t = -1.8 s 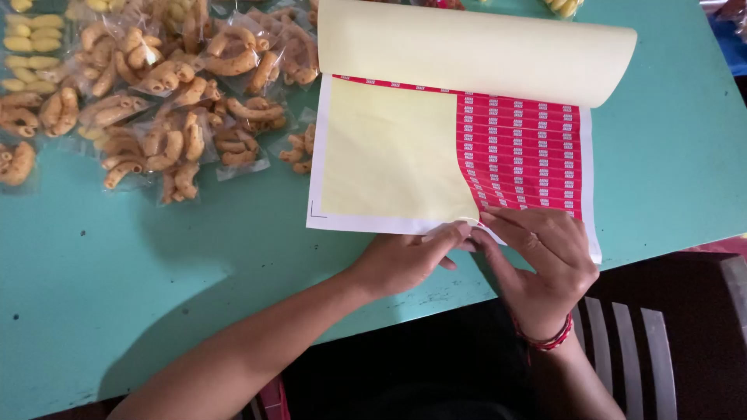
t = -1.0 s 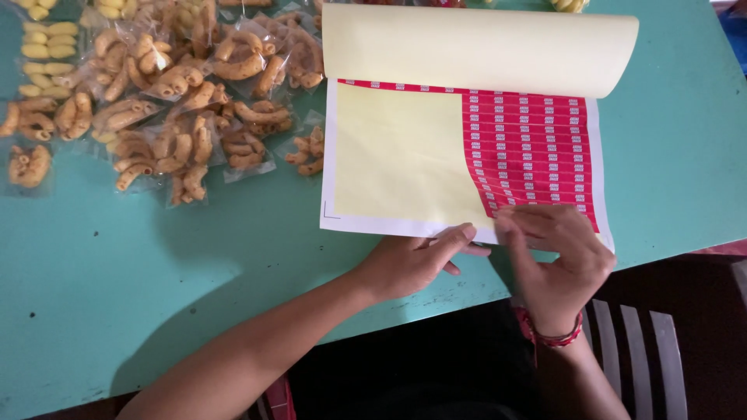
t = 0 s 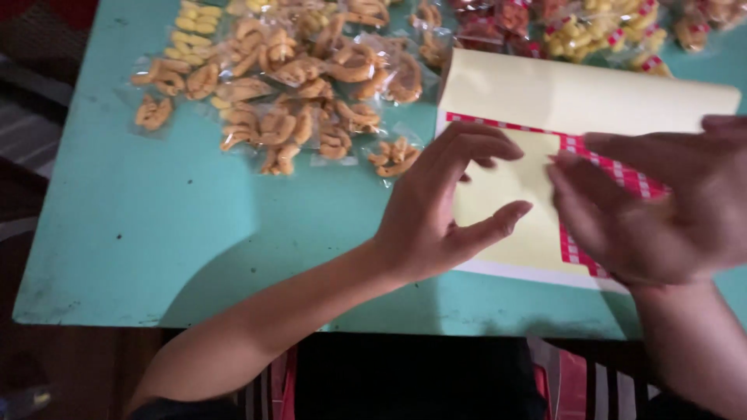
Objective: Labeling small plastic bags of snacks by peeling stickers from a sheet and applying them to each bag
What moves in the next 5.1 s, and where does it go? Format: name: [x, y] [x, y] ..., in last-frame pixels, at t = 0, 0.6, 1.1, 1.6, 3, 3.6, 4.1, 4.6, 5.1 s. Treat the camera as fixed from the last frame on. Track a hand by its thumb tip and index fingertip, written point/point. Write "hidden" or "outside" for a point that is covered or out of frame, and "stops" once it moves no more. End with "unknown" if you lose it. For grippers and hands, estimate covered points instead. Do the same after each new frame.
small red label sticker: [568, 218] [475, 181] [460, 185] [438, 159] [410, 138] hidden hidden hidden [497, 161]
clear bag of yellow snacks: hidden hidden hidden hidden hidden hidden hidden [403, 52] [444, 139]
left hand: [525, 204]/[516, 160] [440, 178]/[443, 171] [444, 187]/[444, 179] [422, 164]/[420, 163] [400, 145]/[415, 134] unknown
right hand: [552, 159]/[590, 146] [482, 201]/[471, 192] [453, 201]/[449, 200] [530, 177]/[549, 158] [530, 151]/[525, 254] [482, 90]/[477, 141] [510, 139]/[505, 161] [634, 269]/[596, 286] [520, 152]/[523, 160]

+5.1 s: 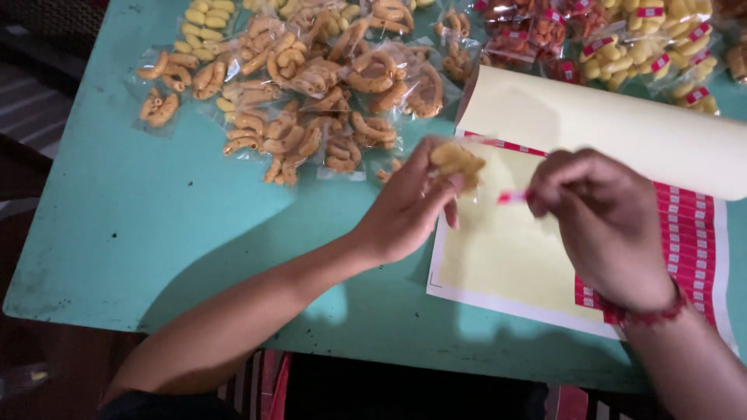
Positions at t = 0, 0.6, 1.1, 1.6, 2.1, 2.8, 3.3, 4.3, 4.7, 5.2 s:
small red label sticker: [512, 197] [479, 191] [481, 130] [487, 144] [487, 182] [468, 191] [466, 190] [470, 193] hidden hidden
clear bag of yellow snacks: [456, 167] [463, 197] [466, 203] [468, 203] [460, 190] stops
left hand: [459, 175]/[465, 169] [470, 201]/[476, 191] [472, 212]/[470, 201] [471, 212]/[465, 203] [466, 200]/[466, 190] [477, 207]/[464, 199] [474, 206]/[464, 197] [453, 198]/[457, 186] [464, 198]/[460, 197] [472, 199]/[472, 194]
right hand: [539, 189]/[541, 200] [496, 183]/[497, 189] [483, 194]/[496, 166] [487, 184]/[504, 164] [507, 181]/[511, 177] [485, 187]/[487, 192] [483, 186]/[485, 194] [484, 193]/[487, 192] [480, 202]/[486, 197] [479, 199]/[486, 195]

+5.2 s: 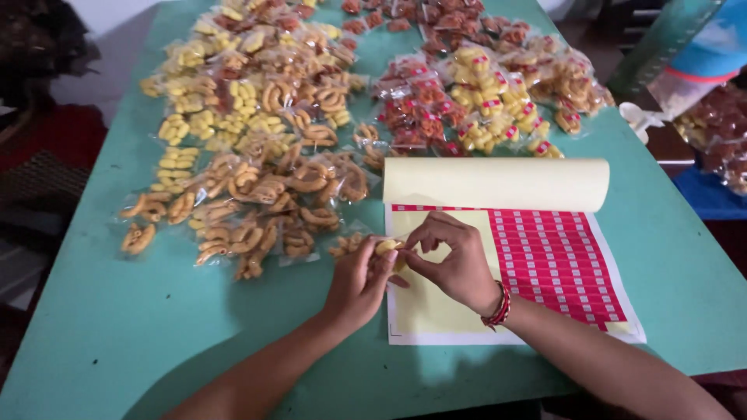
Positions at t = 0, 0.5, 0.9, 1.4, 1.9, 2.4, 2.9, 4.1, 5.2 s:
small red label sticker: hidden hidden hidden hidden hidden [380, 260] hidden [393, 249] [394, 257]
left hand: [397, 253]/[399, 250] [397, 254]/[400, 244] [396, 257]/[400, 243] [392, 257]/[395, 241] [389, 259]/[396, 240] [379, 258]/[392, 252] [387, 256]/[393, 255] [382, 254]/[394, 252] [383, 251]/[399, 262]
right hand: [403, 252]/[406, 247] [401, 250]/[411, 247] [400, 249]/[408, 245] [401, 249]/[406, 243] [399, 249]/[411, 246] [398, 259]/[408, 246] [395, 257]/[388, 242] [406, 235]/[396, 237] [400, 249]/[400, 258]

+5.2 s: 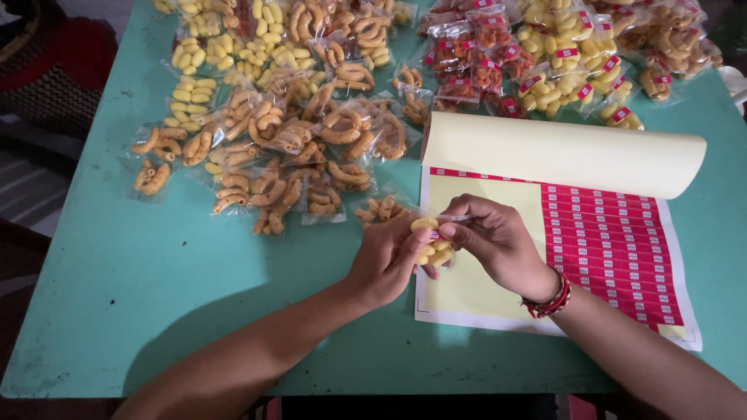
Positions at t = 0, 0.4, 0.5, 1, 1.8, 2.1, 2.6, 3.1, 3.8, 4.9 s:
sheet of red stickers with curled yellow backing: [544, 213] [544, 213] [544, 213] [544, 213] [544, 213] [544, 213] [544, 213] [548, 225] [551, 230] [549, 233]
small red label sticker: [435, 234] [435, 233] [435, 234] [433, 233] [430, 236] [430, 236] [526, 136] hidden hidden hidden
clear bag of yellow snacks: [432, 241] [432, 242] [432, 243] [429, 237] [428, 242] [428, 243] [531, 142] [622, 62] hidden hidden
left hand: [425, 227]/[440, 239] [419, 227]/[440, 238] [419, 226]/[440, 237] [426, 232]/[427, 237] [420, 224]/[428, 247] [417, 220]/[430, 247] [443, 264]/[451, 205] [452, 303]/[487, 255] [463, 324]/[483, 269] [465, 324]/[481, 272]
right hand: [444, 226]/[442, 235] [446, 224]/[443, 236] [446, 224]/[443, 236] [442, 221]/[438, 229] [440, 233]/[438, 235] [436, 239]/[432, 242] [562, 150]/[551, 146] [636, 65]/[644, 57] [582, 309]/[586, 312] [570, 320]/[584, 322]

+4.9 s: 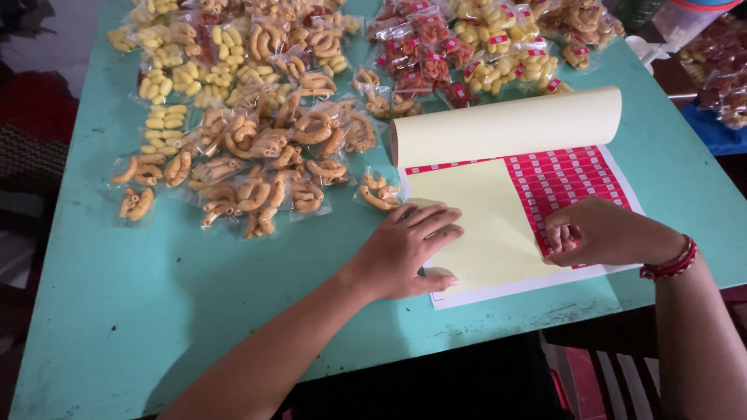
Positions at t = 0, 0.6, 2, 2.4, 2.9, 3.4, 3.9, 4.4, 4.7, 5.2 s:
small red label sticker: [554, 259] [554, 259] [558, 258] [558, 261] [558, 257] [561, 255] [561, 256] [574, 250] [534, 183] [415, 201]
left hand: [455, 280]/[460, 232] [454, 279]/[460, 232] [455, 279]/[462, 232] [456, 280]/[463, 232] [456, 280]/[462, 232] [457, 280]/[463, 232] [458, 280]/[463, 232] [455, 280]/[461, 230] [456, 265]/[460, 206] [418, 200]/[406, 169]
right hand: [545, 262]/[557, 262] [549, 260]/[558, 262] [548, 262]/[560, 261] [546, 266]/[564, 259] [547, 261]/[563, 259] [552, 255]/[563, 262] [555, 251]/[560, 261] [581, 233]/[580, 252] [551, 177]/[553, 186] [429, 197]/[427, 198]

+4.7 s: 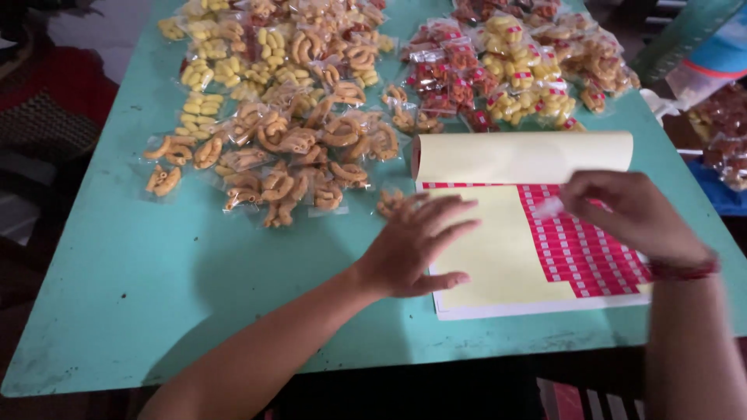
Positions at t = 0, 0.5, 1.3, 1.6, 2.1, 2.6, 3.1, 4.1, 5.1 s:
small red label sticker: [549, 208] [436, 210] [436, 212] [432, 210] [445, 223] [448, 228] [448, 228] [461, 185] [453, 188]
left hand: [466, 275]/[476, 221] [435, 212]/[429, 180] [436, 210]/[425, 209] [434, 210]/[424, 205] [450, 225]/[442, 216] [451, 227]/[446, 219] [452, 226]/[447, 219] [422, 188]/[412, 147] [247, 72]/[232, 65]
right hand: [564, 205]/[564, 214] [446, 210]/[445, 210] [441, 212]/[439, 212] [453, 205]/[444, 205] [451, 211]/[426, 217] [448, 218]/[427, 225] [449, 218]/[434, 223] [475, 192]/[470, 192] [485, 197]/[466, 192]

